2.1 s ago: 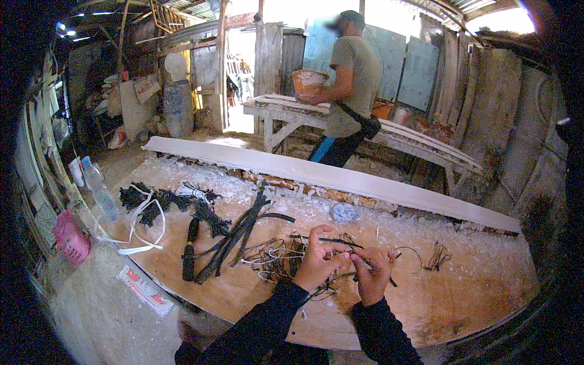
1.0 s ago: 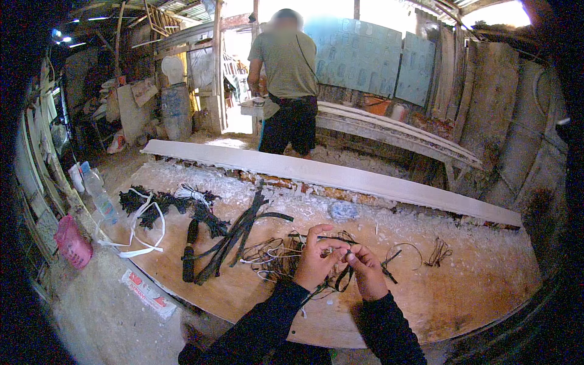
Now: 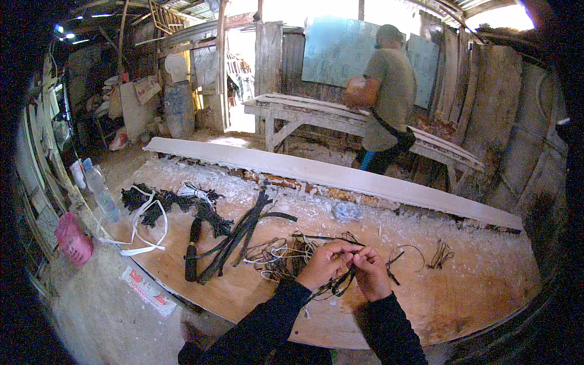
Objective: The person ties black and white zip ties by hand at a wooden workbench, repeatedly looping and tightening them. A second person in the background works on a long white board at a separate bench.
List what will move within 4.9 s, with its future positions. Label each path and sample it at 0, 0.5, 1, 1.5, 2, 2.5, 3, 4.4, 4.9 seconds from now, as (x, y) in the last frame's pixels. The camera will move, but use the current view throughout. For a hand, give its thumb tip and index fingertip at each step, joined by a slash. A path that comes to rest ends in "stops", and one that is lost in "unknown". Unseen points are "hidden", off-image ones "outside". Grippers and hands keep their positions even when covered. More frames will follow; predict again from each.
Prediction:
black zip tie strip: (348, 275) (349, 278) (352, 281) (360, 281) (357, 282) (354, 292) (349, 286) (364, 244) (350, 241)
left hand: (352, 255)/(359, 250) (352, 257)/(357, 248) (350, 255)/(351, 256) (342, 248)/(342, 248) (352, 257)/(351, 255) (348, 256)/(348, 259) (345, 249)/(345, 251) (341, 253)/(344, 244) (338, 247)/(334, 234)
right hand: (359, 257)/(359, 256) (357, 257)/(360, 251) (354, 258)/(358, 254) (354, 261)/(361, 257) (354, 257)/(359, 254) (351, 263)/(363, 264) (350, 258)/(351, 254) (385, 244)/(386, 237) (370, 252)/(374, 244)

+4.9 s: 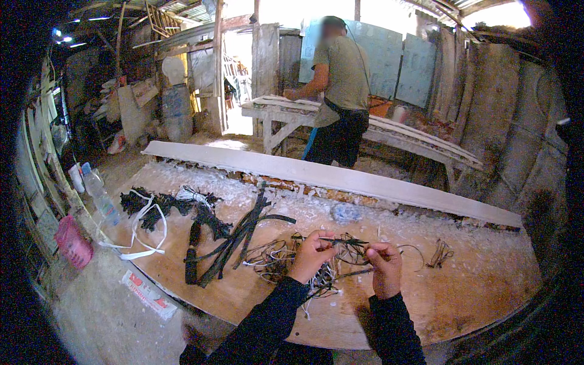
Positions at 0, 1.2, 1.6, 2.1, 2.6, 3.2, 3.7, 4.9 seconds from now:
black zip tie strip: (349, 242) (320, 258) (346, 248) (356, 264) (325, 253) (338, 247) (356, 259) (355, 265)
left hand: (337, 249)/(333, 235) (309, 236)/(307, 232) (336, 252)/(330, 253) (342, 279)/(340, 278) (310, 233)/(311, 231) (325, 246)/(323, 243) (340, 273)/(335, 269) (339, 287)/(336, 284)
right hand: (370, 252)/(373, 245) (335, 286)/(333, 284) (349, 267)/(357, 263) (367, 251)/(370, 248) (336, 274)/(335, 272) (343, 267)/(350, 268) (372, 247)/(375, 243) (369, 250)/(376, 252)

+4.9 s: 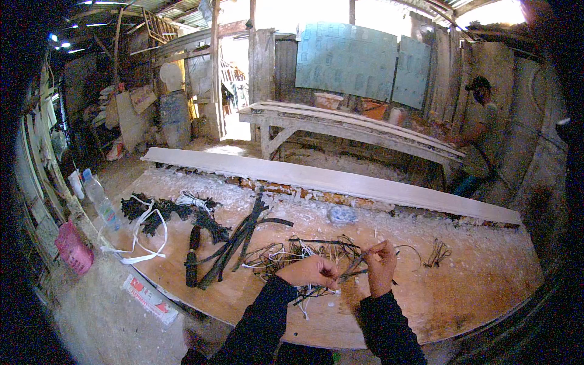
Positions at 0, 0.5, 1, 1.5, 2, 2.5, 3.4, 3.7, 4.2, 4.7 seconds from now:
black zip tie strip: (352, 266) (332, 245) (322, 259) (350, 263) (342, 246) (313, 257) (323, 260) (339, 255) (360, 268) (338, 245)
left hand: (337, 288)/(333, 284) (313, 239)/(309, 240) (312, 242)/(312, 238) (336, 279)/(333, 275) (325, 250)/(318, 250) (309, 239)/(304, 240) (317, 246)/(317, 242) (329, 260)/(329, 258) (351, 291)/(349, 289) (315, 242)/(314, 239)
right hand: (366, 251)/(372, 253) (350, 260)/(352, 260) (331, 283)/(336, 280) (368, 251)/(373, 253) (359, 253)/(362, 253) (323, 289)/(318, 283) (329, 282)/(335, 279) (348, 261)/(354, 264) (367, 246)/(369, 245) (355, 255)/(358, 253)

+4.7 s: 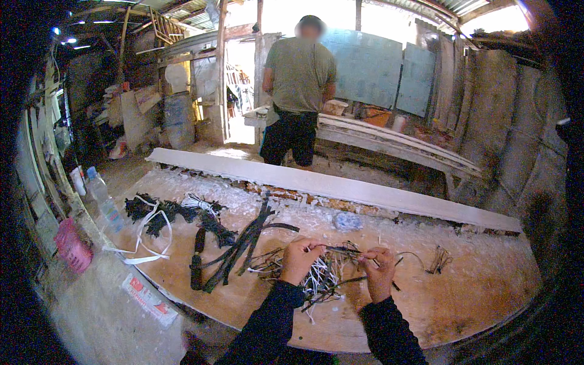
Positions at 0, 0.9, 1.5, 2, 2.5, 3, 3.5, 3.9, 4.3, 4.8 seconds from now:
black zip tie strip: (343, 251) (330, 265) (364, 272) (353, 254) (314, 266) (332, 263) (365, 274) (358, 260) (327, 255) (316, 260)
left hand: (321, 248)/(319, 245) (324, 249)/(322, 246) (359, 293)/(356, 293) (337, 261)/(335, 262) (312, 243)/(309, 243) (327, 254)/(326, 253) (361, 297)/(359, 296) (351, 274)/(348, 275) (310, 238)/(309, 242) (302, 236)/(301, 242)
right hand: (360, 261)/(363, 259) (334, 284)/(338, 283) (371, 252)/(375, 254) (371, 252)/(374, 253) (320, 297)/(319, 290) (340, 281)/(348, 280) (370, 255)/(374, 259) (370, 251)/(371, 253) (339, 272)/(346, 272) (328, 281)/(335, 282)

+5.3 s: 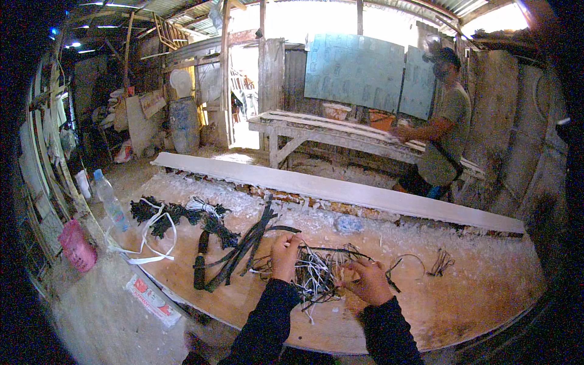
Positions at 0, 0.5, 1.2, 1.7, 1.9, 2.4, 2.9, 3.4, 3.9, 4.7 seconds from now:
black zip tie strip: (323, 254) (322, 260) (343, 252) (345, 254) (334, 240) (327, 242) (324, 243) (341, 242) (361, 241) (354, 232)
left hand: (299, 235)/(298, 241) (290, 232)/(291, 237) (324, 250)/(322, 239) (328, 252)/(331, 247) (307, 236)/(307, 234) (291, 231)/(291, 229) (279, 228)/(279, 226) (289, 231)/(289, 228) (299, 242)/(299, 239) (336, 254)/(336, 255)
right hand: (341, 283)/(348, 269) (354, 288)/(354, 285) (367, 264)/(367, 260) (360, 264)/(362, 256) (361, 262)/(363, 257) (367, 255)/(363, 263) (372, 256)/(368, 263) (394, 258)/(394, 262) (417, 246)/(419, 238) (357, 263)/(355, 266)

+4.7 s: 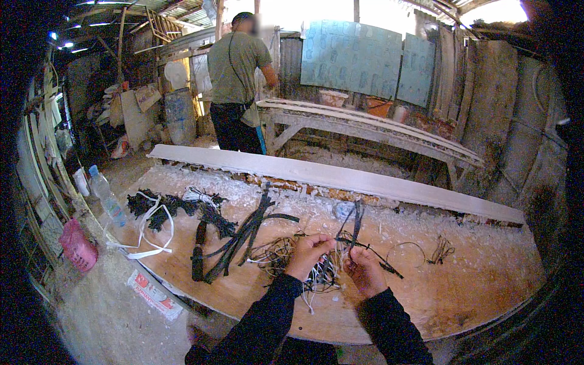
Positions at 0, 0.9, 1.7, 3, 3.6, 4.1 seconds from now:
black zip tie strip: (353, 219) (349, 218) (350, 221) (334, 223) stops
left hand: (334, 242)/(335, 243) (343, 249)/(343, 246) (344, 252)/(344, 250) (343, 251)/(344, 254) (339, 244)/(341, 247) (338, 245)/(339, 247)

